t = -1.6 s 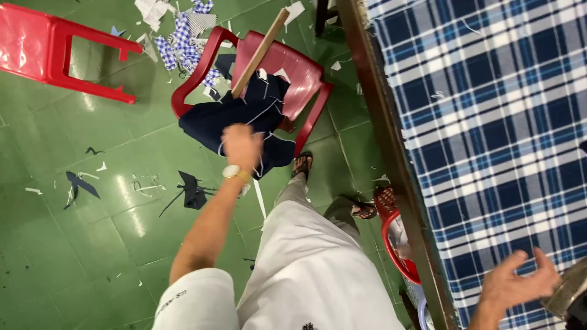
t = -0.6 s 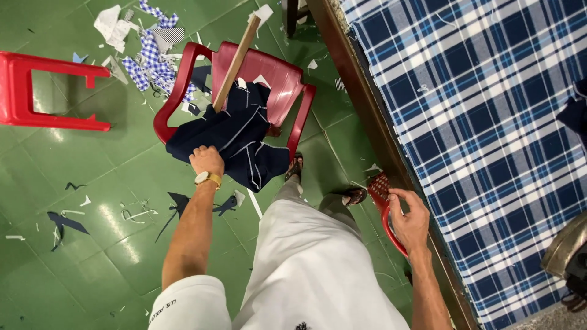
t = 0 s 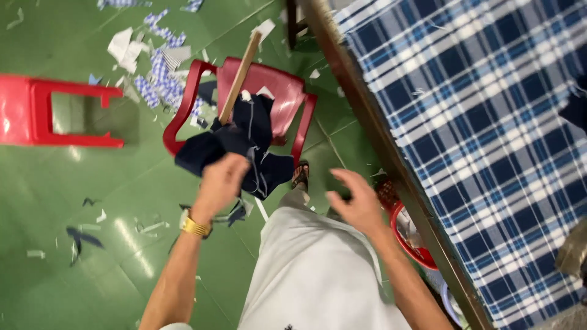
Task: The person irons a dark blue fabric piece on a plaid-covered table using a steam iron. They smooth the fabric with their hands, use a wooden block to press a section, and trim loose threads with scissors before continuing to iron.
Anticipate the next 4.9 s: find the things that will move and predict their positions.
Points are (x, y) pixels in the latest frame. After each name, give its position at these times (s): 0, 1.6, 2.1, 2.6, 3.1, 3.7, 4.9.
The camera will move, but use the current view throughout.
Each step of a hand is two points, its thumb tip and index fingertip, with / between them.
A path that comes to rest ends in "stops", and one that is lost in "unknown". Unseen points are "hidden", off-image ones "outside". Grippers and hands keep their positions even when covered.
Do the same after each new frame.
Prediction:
large navy trouser fabric panel: (218, 149) outside (476, 90) (501, 90) stops
steam iron with black handle and tan hose: (574, 255) (574, 255) (574, 255) (580, 247) (582, 254) (504, 235) (531, 234)
right hand: (331, 193)/(333, 172) outside (504, 272)/(516, 251) outside outside (583, 214)/(583, 219) outside

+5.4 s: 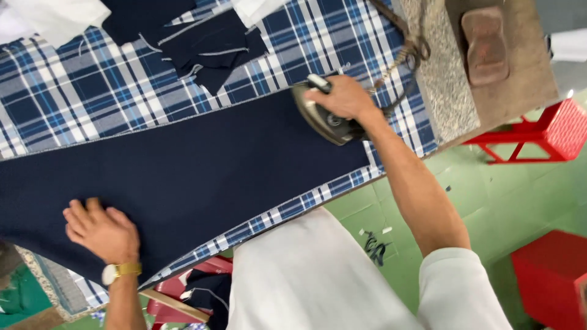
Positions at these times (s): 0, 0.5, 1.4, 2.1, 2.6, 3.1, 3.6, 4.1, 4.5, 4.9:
large navy trouser fabric panel: (174, 183) (174, 183) (174, 183) (174, 183) (174, 183) (174, 183) (174, 183) (174, 183) (172, 186) (190, 187)
steam iron with black handle and tan hose: (330, 112) (277, 146) (291, 139) (323, 130) (223, 211) (350, 144) (308, 165) (141, 182) (68, 150) (102, 189)
left hand: (119, 205)/(99, 198) (306, 174)/(288, 184) (206, 187)/(199, 190) (111, 217)/(94, 211) (113, 217)/(98, 209) (115, 216)/(100, 209) (116, 218)/(96, 211) (67, 257)/(40, 264) (77, 261)/(85, 267) (71, 270)/(55, 269)
right hand: (305, 94)/(327, 102) (233, 147)/(250, 142) (259, 132)/(274, 130) (304, 114)/(318, 123) (180, 235)/(207, 222) (336, 127)/(351, 131) (286, 159)/(304, 153) (87, 200)/(119, 180) (3, 153)/(52, 145) (49, 212)/(88, 190)

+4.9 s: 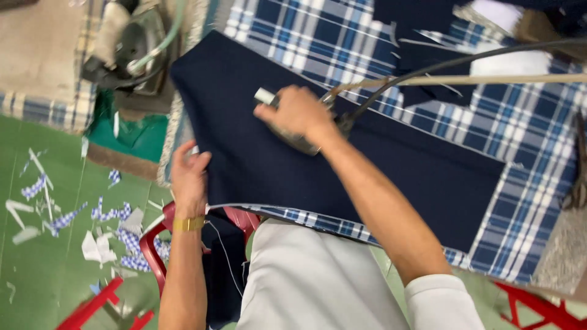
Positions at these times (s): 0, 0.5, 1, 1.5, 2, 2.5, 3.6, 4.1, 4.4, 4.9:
large navy trouser fabric panel: (326, 160) (300, 143) stops
steam iron with black handle and tan hose: (298, 121) (338, 197) (517, 204) (477, 214) (366, 217) (468, 224) (368, 153) (400, 150) (514, 195) (584, 272)
left hand: (207, 154)/(195, 144) (274, 152)/(266, 139) (298, 153)/(291, 140) (296, 152)/(290, 141) (296, 152)/(290, 139) (296, 154)/(292, 141) (292, 152)/(286, 139) (295, 154)/(290, 140) (349, 169)/(342, 158) (395, 182)/(380, 170)
right hand: (255, 109)/(279, 110) (310, 195)/(325, 195) (522, 170)/(513, 185) (472, 194)/(474, 200) (346, 216)/(352, 208) (471, 203)/(471, 210) (335, 140)/(346, 138) (376, 116)/(401, 142) (507, 152)/(519, 181) (583, 248)/outside

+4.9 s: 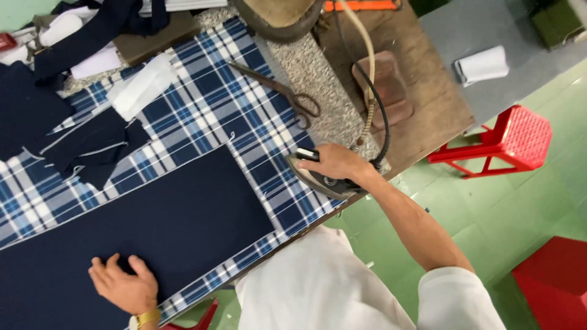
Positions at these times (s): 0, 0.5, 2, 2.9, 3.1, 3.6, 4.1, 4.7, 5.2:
large navy trouser fabric panel: (115, 248) (115, 248) (115, 248) (115, 248) (115, 248) (115, 248) (101, 283) (100, 252) (112, 243)
steam iron with black handle and tan hose: (326, 174) (394, 91) (390, 87) stops
large dark tailor's scissors: (284, 92) (284, 92) (290, 167) (260, 167) (262, 119) (258, 102) (258, 102) (258, 102) (278, 96)
left hand: (130, 257)/(116, 256) (132, 257)/(117, 256) (131, 257)/(117, 255) (131, 256)/(117, 254) (130, 256)/(117, 255) (132, 257)/(116, 257) (83, 240)/(66, 223) (65, 231)/(35, 222) (150, 228)/(128, 220)
right hand: (300, 164)/(322, 167) (379, 62)/(402, 84) (310, 185)/(301, 182) (276, 186)/(277, 176) (281, 146)/(282, 133) (266, 131)/(258, 119) (224, 164)/(219, 157) (220, 104)/(219, 81) (309, 121)/(298, 112)

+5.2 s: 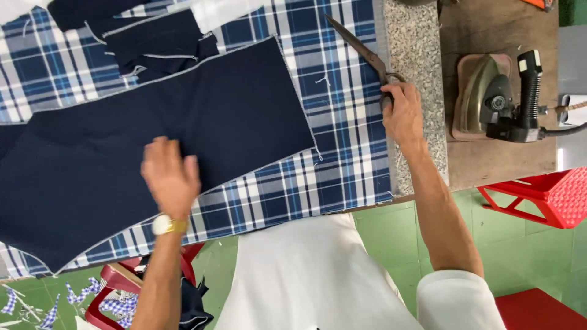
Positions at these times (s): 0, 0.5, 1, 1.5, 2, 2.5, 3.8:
large navy trouser fabric panel: (142, 151) (142, 151) (142, 151) (142, 151) (142, 151) (142, 151) (182, 197)
large dark tailor's scissors: (377, 66) (401, 103) (392, 156) (385, 147) (389, 81) (367, 49) (378, 61)
left hand: (196, 157)/(178, 142) (329, 184)/(329, 164) (330, 195)/(332, 171) (330, 194)/(331, 172) (312, 206)/(310, 200) (244, 220)/(246, 213) (234, 303)/(260, 303)
right hand: (391, 104)/(385, 90) (416, 140)/(411, 113) (408, 175)/(404, 155) (406, 166)/(400, 147) (392, 115)/(396, 93) (369, 81)/(370, 64) (253, 182)/(196, 173)

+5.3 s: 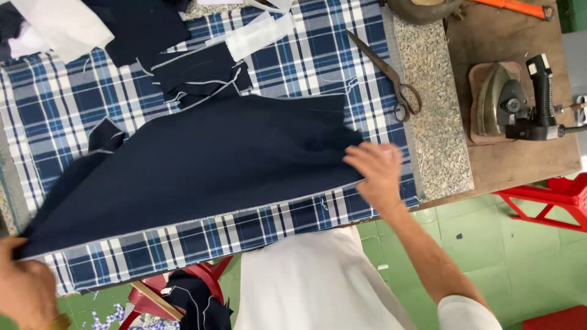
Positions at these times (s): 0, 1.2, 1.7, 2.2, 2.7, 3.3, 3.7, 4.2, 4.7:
large navy trouser fabric panel: (202, 165) (219, 198) stops
large dark tailor's scissors: (392, 76) (392, 76) (392, 76) (392, 76) (392, 76) (392, 76) (392, 76) (406, 94) (408, 172)
left hand: (35, 264)/(37, 236) (221, 169)/(202, 155) (220, 167)/(201, 153) (221, 166)/(203, 152) stops
right hand: (365, 167)/(347, 157) (216, 143)/(211, 119) (197, 121)/(195, 94) (351, 103)/(358, 82) (406, 106)/(409, 98) (441, 108)/(441, 93) (411, 111)/(409, 100) (419, 116)/(417, 101) (427, 190)/(413, 185)

